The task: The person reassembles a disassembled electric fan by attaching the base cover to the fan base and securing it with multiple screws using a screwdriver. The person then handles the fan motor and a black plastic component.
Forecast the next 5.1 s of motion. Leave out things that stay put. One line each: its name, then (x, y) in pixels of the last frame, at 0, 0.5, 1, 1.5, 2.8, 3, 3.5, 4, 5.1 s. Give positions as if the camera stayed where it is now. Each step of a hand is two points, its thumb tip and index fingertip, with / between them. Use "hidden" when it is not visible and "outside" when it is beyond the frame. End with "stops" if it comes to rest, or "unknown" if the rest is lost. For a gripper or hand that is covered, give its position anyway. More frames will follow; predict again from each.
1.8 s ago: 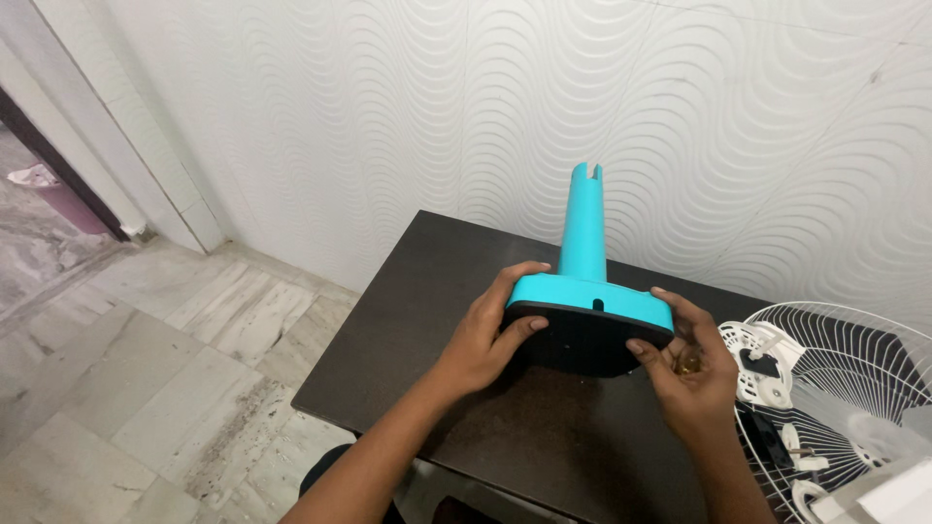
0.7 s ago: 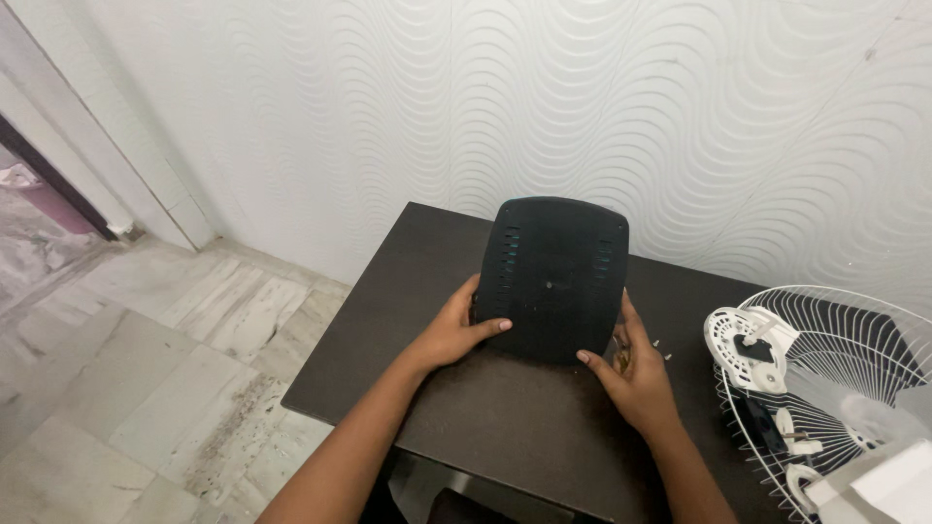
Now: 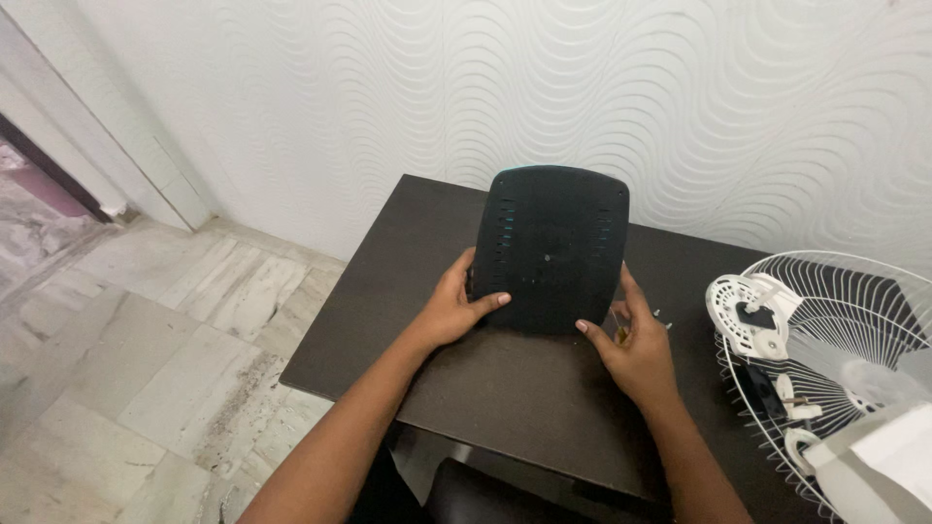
yellow-handled screwdriver: (622, 333) (640, 343) (658, 352) (661, 351) (665, 354) (665, 350) (673, 352) (662, 351) (571, 335)
right hand: (583, 325)/(623, 265) (671, 366)/(671, 345) (643, 353)/(664, 334) (648, 355)/(668, 346) (646, 355)/(665, 340) (646, 352)/(664, 337) (648, 359)/(670, 338) (655, 353)/(664, 351) (533, 334)/(534, 327)

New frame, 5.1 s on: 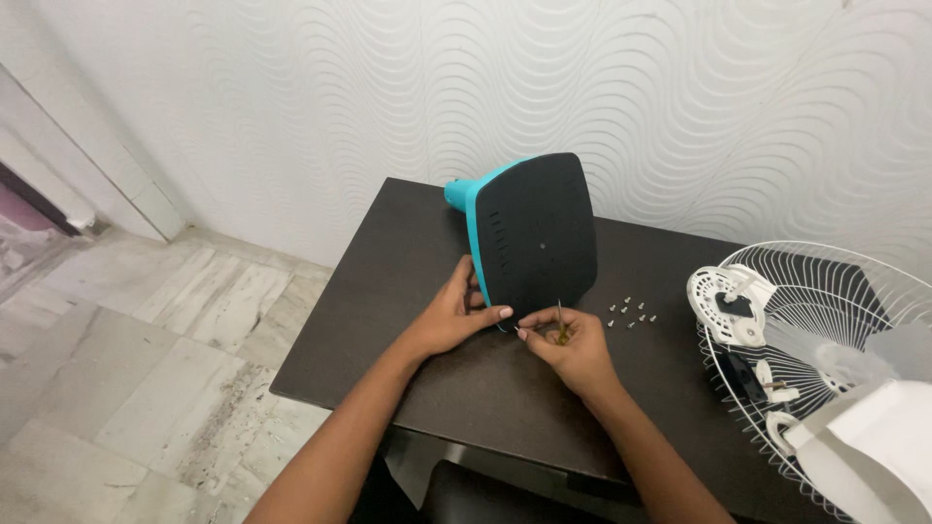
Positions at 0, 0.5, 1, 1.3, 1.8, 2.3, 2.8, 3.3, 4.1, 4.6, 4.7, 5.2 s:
yellow-handled screwdriver: (562, 333) (561, 332) (562, 331) (557, 335) (561, 334) (576, 335) (593, 353) (585, 348) stops
small silver screw: (517, 329) (518, 325) (520, 324) (521, 327) (522, 331) (537, 319) stops
left hand: (509, 310)/(492, 258) (512, 315)/(496, 262) (513, 313)/(497, 262) (513, 315)/(493, 259) (522, 317)/(499, 253) (528, 312)/(505, 244) (528, 304)/(509, 250) stops
right hand: (525, 334)/(526, 327) (523, 328)/(524, 321) (525, 326)/(527, 318) (522, 335)/(523, 322) (527, 330)/(535, 324) (571, 343)/(562, 314) (581, 350)/(576, 332) (571, 351)/(575, 336) (569, 348)/(572, 331) (567, 355)/(573, 340) (568, 352)/(573, 336) (570, 348)/(578, 336)

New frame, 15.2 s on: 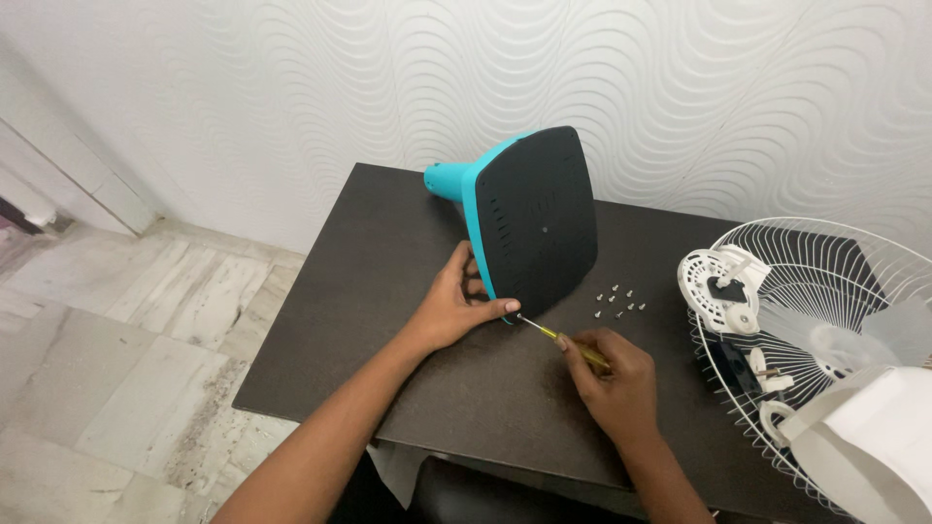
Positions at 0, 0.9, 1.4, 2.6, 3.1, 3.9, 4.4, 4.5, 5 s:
teal fan base with black bottom cover: (529, 220) (531, 221) (528, 223) (523, 237) (522, 237) (517, 237) (513, 236) stops
yellow-handled screwdriver: (572, 345) (570, 345) (566, 348) hidden (513, 348) (514, 346) (535, 359) (546, 359) (605, 355)
small silver screw: (518, 316) (519, 316) (516, 320) (500, 337) (498, 337) (499, 336) (497, 334) (461, 318) (461, 318)
left hand: (515, 303)/(494, 247) (517, 305)/(496, 253) (517, 307)/(497, 249) (509, 306)/(492, 257) (511, 304)/(491, 253) (512, 300)/(492, 262) (508, 298)/(490, 257) (508, 300)/(489, 258) (479, 262)/(473, 245)
right hand: (564, 340)/(574, 339) (559, 347)/(571, 337) (553, 353)/(572, 336) (538, 360)/(534, 342) (524, 361)/(535, 352) (524, 355)/(526, 348) (526, 355)/(529, 348) (540, 360)/(549, 357) (609, 357)/(615, 345)

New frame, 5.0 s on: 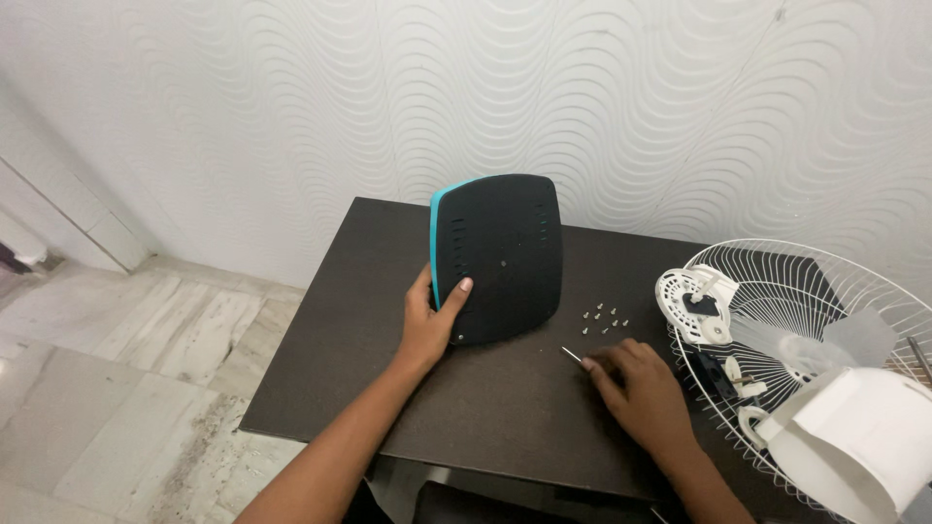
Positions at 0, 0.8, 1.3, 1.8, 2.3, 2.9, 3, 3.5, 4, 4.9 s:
yellow-handled screwdriver: (585, 362) (594, 391) (594, 391) (594, 391) (594, 391) (594, 391) (594, 391) (594, 391) (594, 391) (588, 334)
small silver screw: hidden (583, 330) (568, 315) (544, 315) stops
left hand: (468, 281)/(462, 266) (465, 278)/(451, 260) (472, 293)/(446, 247) (473, 294)/(456, 258) (476, 302)/(460, 262) (480, 305)/(460, 261) (481, 306)/(462, 261) (482, 308)/(458, 260) (481, 307)/(461, 259) (483, 307)/(473, 273)
right hand: (592, 368)/(597, 357) (582, 339)/(588, 327) (568, 320)/(570, 310) (547, 322)/(543, 311) (548, 320)/(545, 312) (546, 323)/(543, 314) (546, 322)/(545, 314) (550, 322)/(548, 318) (565, 329)/(563, 318) (590, 344)/(593, 335)

